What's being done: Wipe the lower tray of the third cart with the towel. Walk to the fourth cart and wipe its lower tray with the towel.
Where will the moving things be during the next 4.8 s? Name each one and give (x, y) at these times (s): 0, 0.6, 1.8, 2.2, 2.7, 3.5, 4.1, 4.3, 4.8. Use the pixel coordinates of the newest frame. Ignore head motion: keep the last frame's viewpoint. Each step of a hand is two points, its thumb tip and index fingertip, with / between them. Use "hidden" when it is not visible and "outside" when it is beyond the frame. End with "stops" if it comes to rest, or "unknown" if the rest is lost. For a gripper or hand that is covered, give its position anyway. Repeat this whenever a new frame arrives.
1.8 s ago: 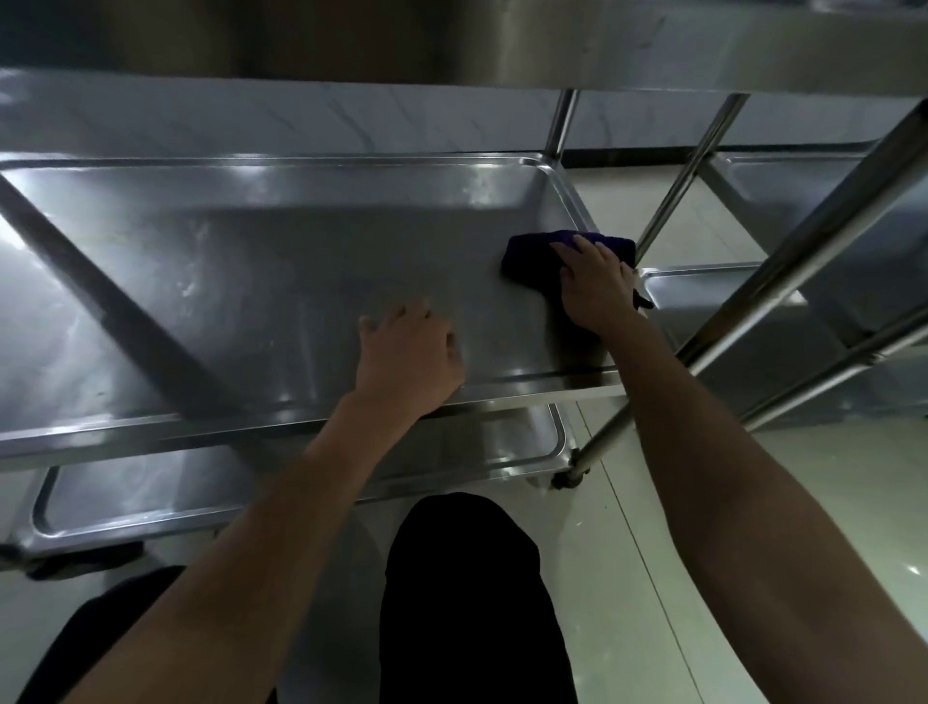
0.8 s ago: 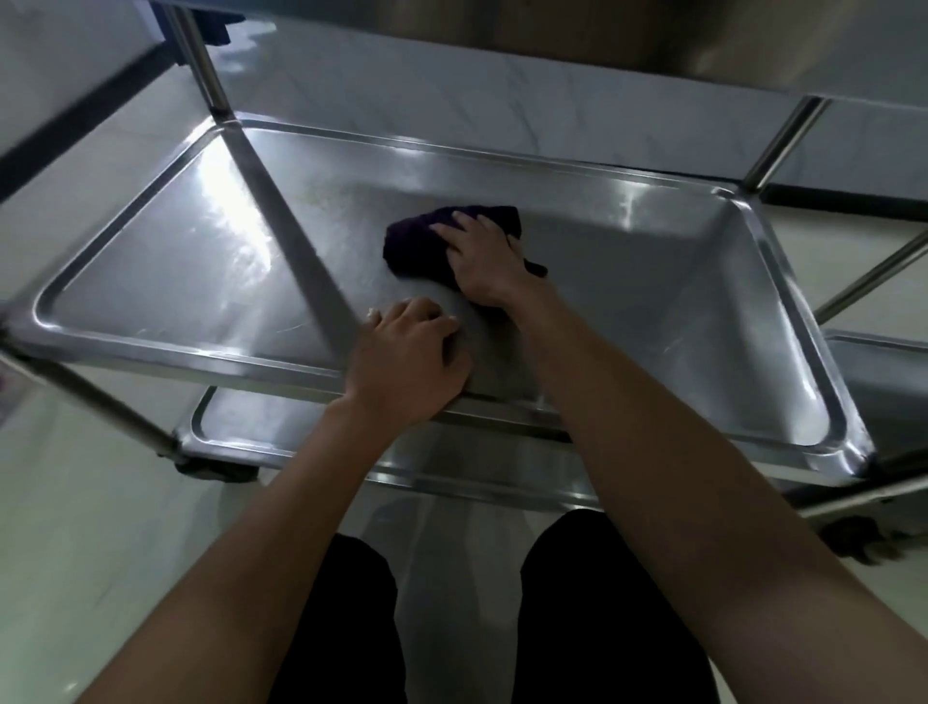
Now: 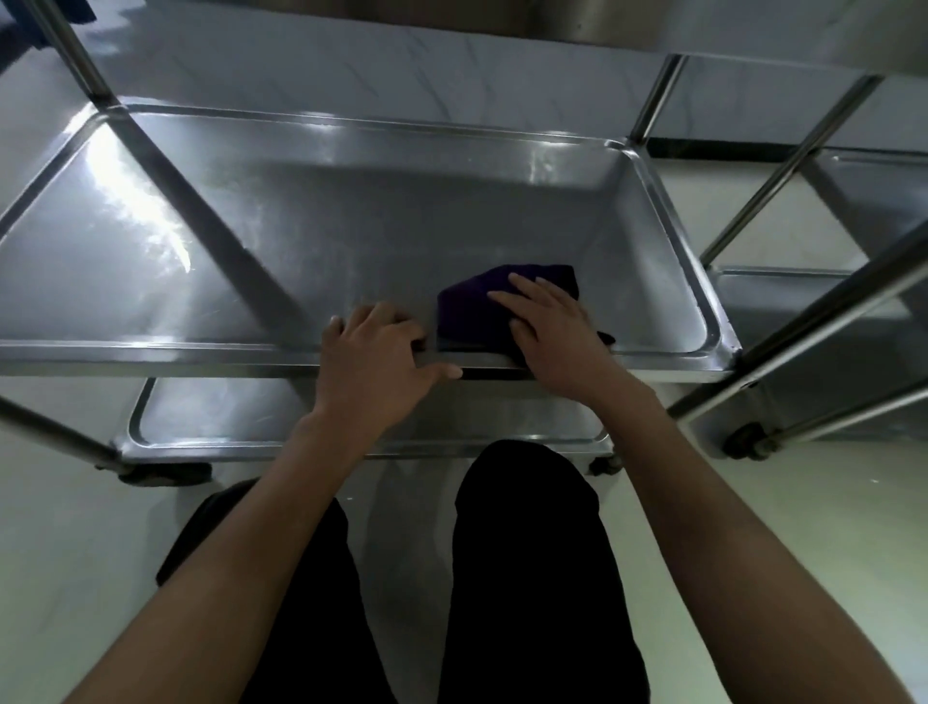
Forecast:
purple towel: (508, 308) (657, 306) (556, 337) (679, 244) hidden hidden outside outside outside
left hand: (462, 366)/(421, 337) (528, 349)/(482, 335) (449, 388)/(442, 366) (274, 280)/(294, 237) unknown
right hand: (514, 317)/(494, 289) (665, 314)/(655, 284) (584, 359)/(566, 330) (791, 299)/(700, 207) unknown

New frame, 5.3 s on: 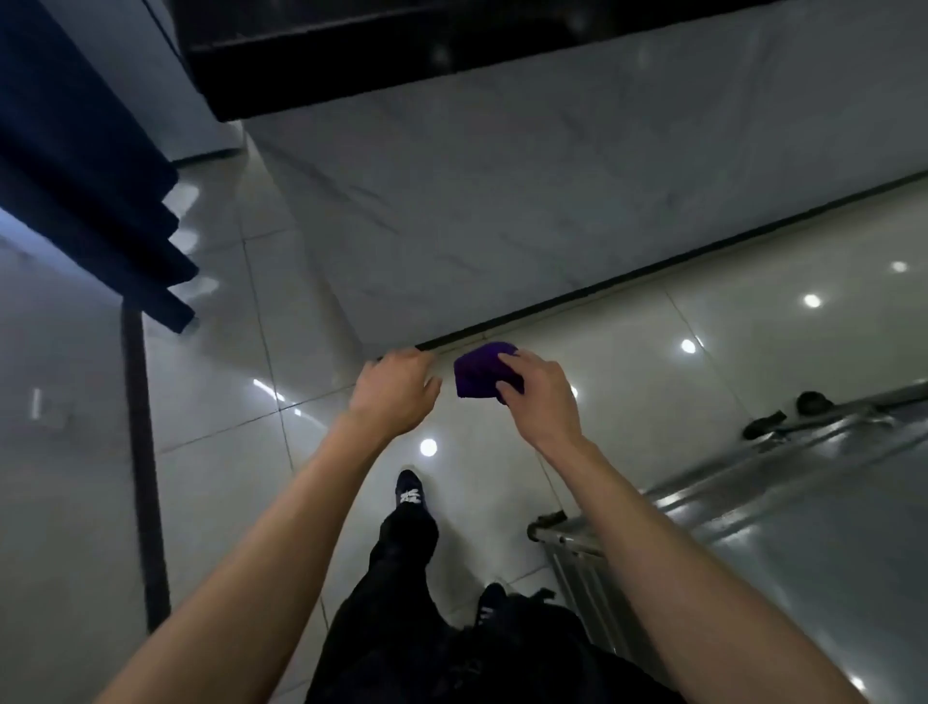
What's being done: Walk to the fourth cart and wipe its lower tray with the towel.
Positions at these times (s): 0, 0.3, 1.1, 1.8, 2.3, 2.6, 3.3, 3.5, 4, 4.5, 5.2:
purple towel: (487, 372) (538, 295) (772, 294) (874, 323) (866, 371) (875, 373) (849, 407) (850, 441) (826, 465) (825, 462) (876, 444)
left hand: (433, 376)/(428, 366) (487, 277)/(482, 271) (736, 246)/(738, 244) (890, 269)/(897, 283) (927, 317)/(926, 333) outside (887, 381)/(886, 395) (870, 406)/(869, 421) (822, 433)/(832, 445) (841, 421)/(853, 423) (846, 413)/(854, 424)
right hand: (502, 384)/(502, 354) (549, 308)/(554, 287) (772, 307)/(790, 298) (865, 328)/(888, 334) (860, 372)/(874, 389) (866, 370)/(877, 389) (839, 400)/(848, 421) (840, 434)/(851, 455) (828, 459)/(836, 480) (822, 456)/(841, 470) (872, 440)/(893, 445)

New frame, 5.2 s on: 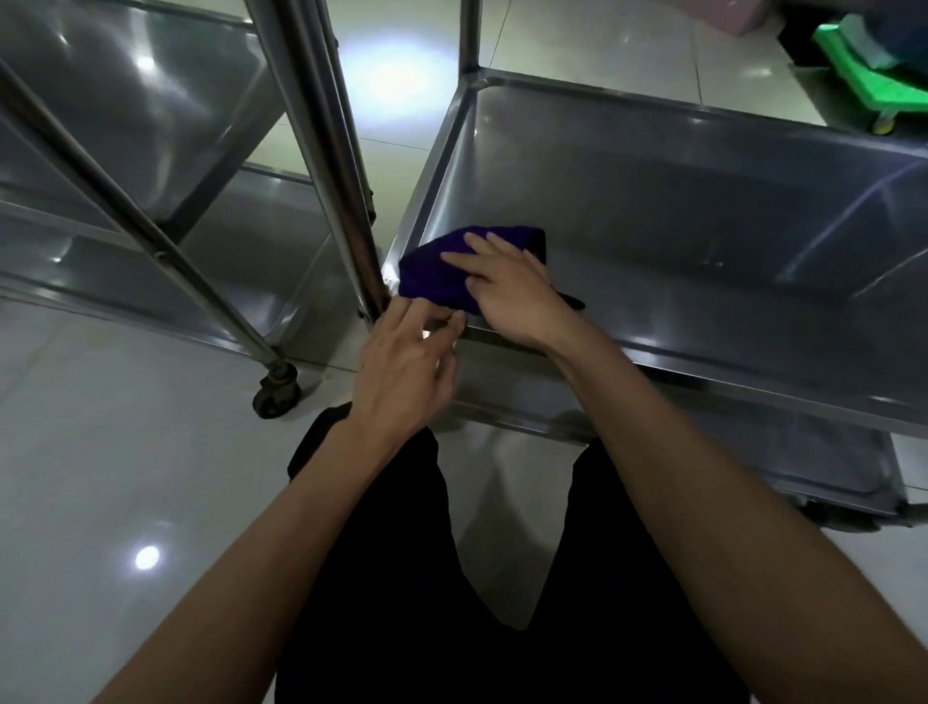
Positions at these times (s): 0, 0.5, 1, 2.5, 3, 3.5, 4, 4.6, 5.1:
purple towel: (471, 267) (531, 285) (733, 320) (436, 226) (600, 248) (788, 277) (580, 216) (396, 183) (569, 238)
left hand: (448, 337)/(459, 314) (470, 330)/(461, 323) (648, 339)/(635, 329) (448, 306)/(442, 298) (549, 302)/(542, 291) (617, 304)/(609, 298) (461, 278)/(453, 263) (433, 283)/(415, 255) (431, 260)/(421, 264)
right hand: (473, 275)/(442, 250) (537, 297)/(517, 262) (738, 337)/(728, 298) (444, 237)/(410, 209) (607, 266)/(591, 228) (788, 290)/(777, 253) (578, 222)/(562, 191) (401, 190)/(374, 170) (578, 250)/(557, 220)

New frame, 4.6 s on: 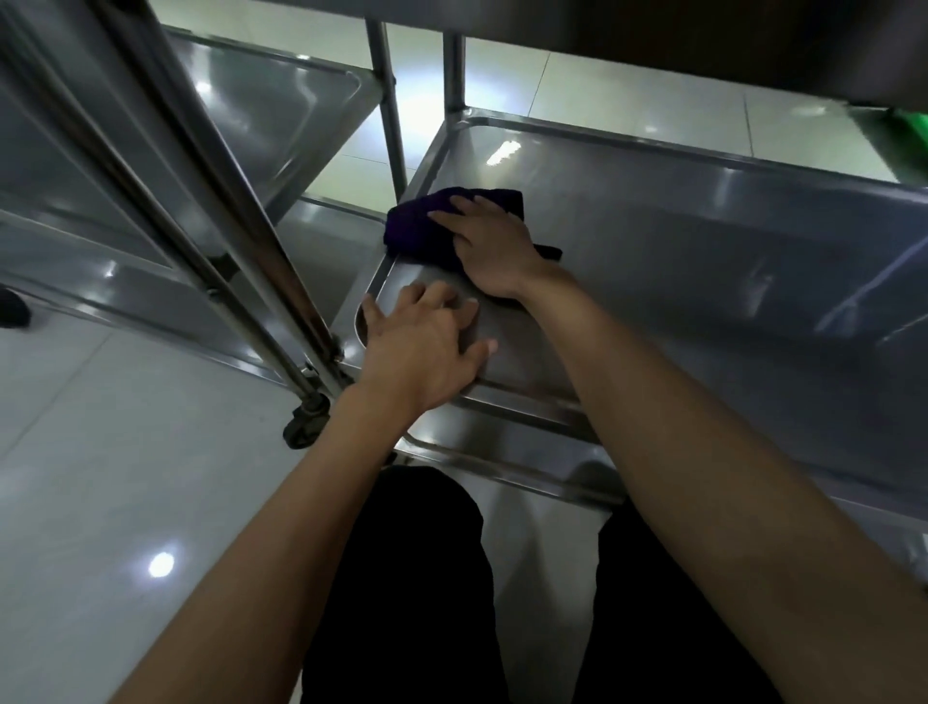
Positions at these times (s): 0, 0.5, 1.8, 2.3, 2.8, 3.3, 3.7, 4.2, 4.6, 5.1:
purple towel: (454, 226) (640, 294) (803, 392) (837, 403) outside outside (797, 313) (838, 318) outside outside
left hand: (493, 337)/(472, 303) (492, 313)/(478, 313) (718, 427)/(688, 382) (745, 425)/(709, 375) outside/(914, 456) (905, 443)/(899, 428) (768, 396)/(768, 376) (774, 390)/(773, 371) (926, 432)/(895, 415) (920, 439)/(904, 407)
right hand: (460, 235)/(432, 212) (651, 308)/(627, 273) (809, 419)/(785, 379) (855, 428)/(824, 384) outside outside (801, 331)/(771, 291) (854, 333)/(830, 297) outside outside

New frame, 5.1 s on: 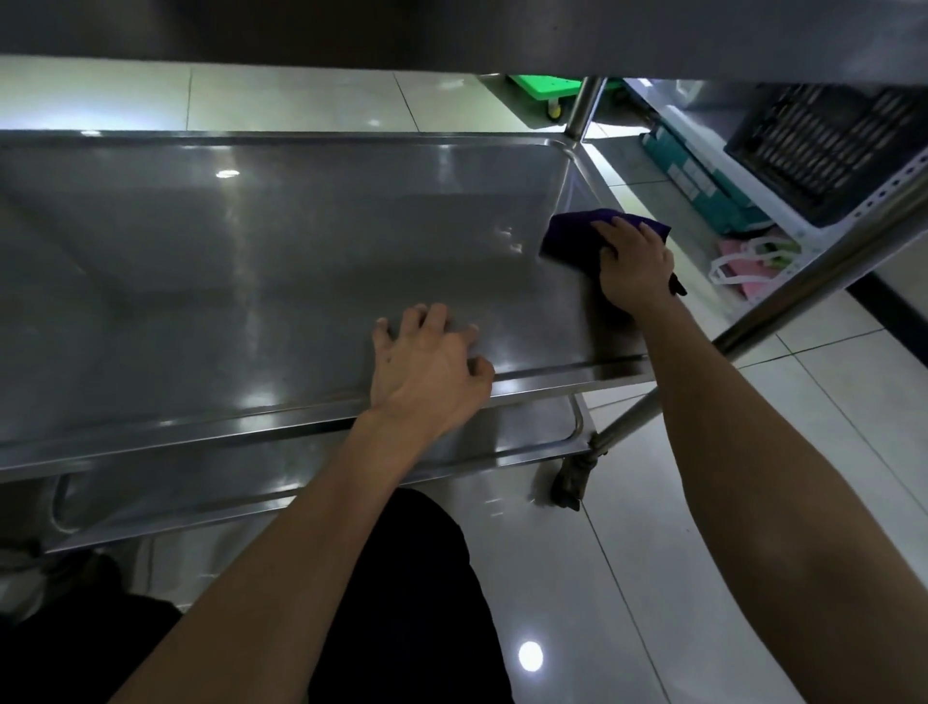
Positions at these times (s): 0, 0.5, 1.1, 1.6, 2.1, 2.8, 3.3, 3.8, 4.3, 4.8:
purple towel: (603, 242) (433, 247) (363, 247) (578, 228) (612, 299) (582, 341) (492, 358) (281, 433) (177, 507) (194, 492)
left hand: (478, 357)/(473, 331) (356, 332)/(359, 320) (364, 342)/(358, 331) (549, 387)/(503, 338) (541, 395)/(505, 332) (545, 385)/(504, 331) (423, 404)/(406, 360) (182, 496)/(171, 445) (58, 538)/(66, 507) (105, 555)/(117, 529)
right hand: (608, 245)/(599, 221) (434, 255)/(414, 230) (373, 249)/(349, 227) (584, 228)/(573, 207) (624, 314)/(606, 288) (577, 376)/(580, 333) (487, 387)/(491, 350) (297, 468)/(278, 428) (207, 522)/(181, 497) (196, 492)/(192, 478)

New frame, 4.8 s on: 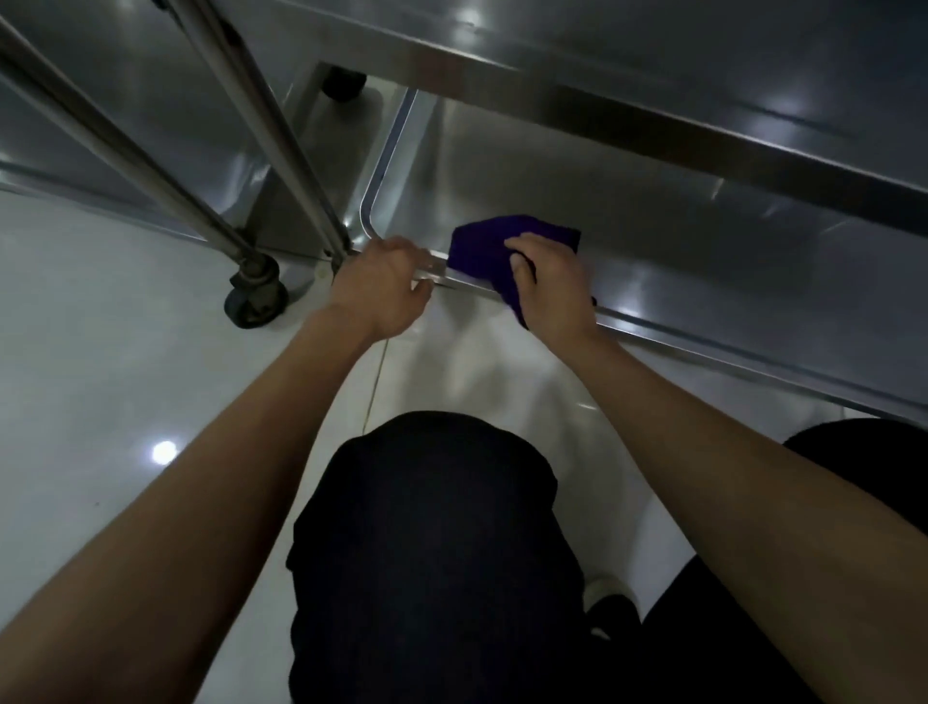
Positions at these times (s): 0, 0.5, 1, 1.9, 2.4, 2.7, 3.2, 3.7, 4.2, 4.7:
purple towel: (513, 257) (498, 248) (406, 203) (710, 296) (673, 272) (582, 231) (432, 161) (480, 157) (692, 213) (637, 194)
left hand: (426, 279)/(432, 258) (399, 286)/(394, 261) (388, 299)/(391, 260) (590, 317)/(592, 296) (551, 312)/(559, 285) (456, 266)/(450, 250) (437, 262)/(437, 231) (444, 256)/(444, 244) (558, 283)/(556, 259) (485, 253)/(485, 231)
right hand: (521, 258)/(512, 241) (502, 268)/(483, 240) (411, 228)/(385, 194) (711, 321)/(706, 284) (668, 295)/(666, 254) (578, 254)/(571, 210) (436, 185)/(412, 145) (486, 174)/(467, 141) (689, 229)/(687, 194) (629, 213)/(626, 172)

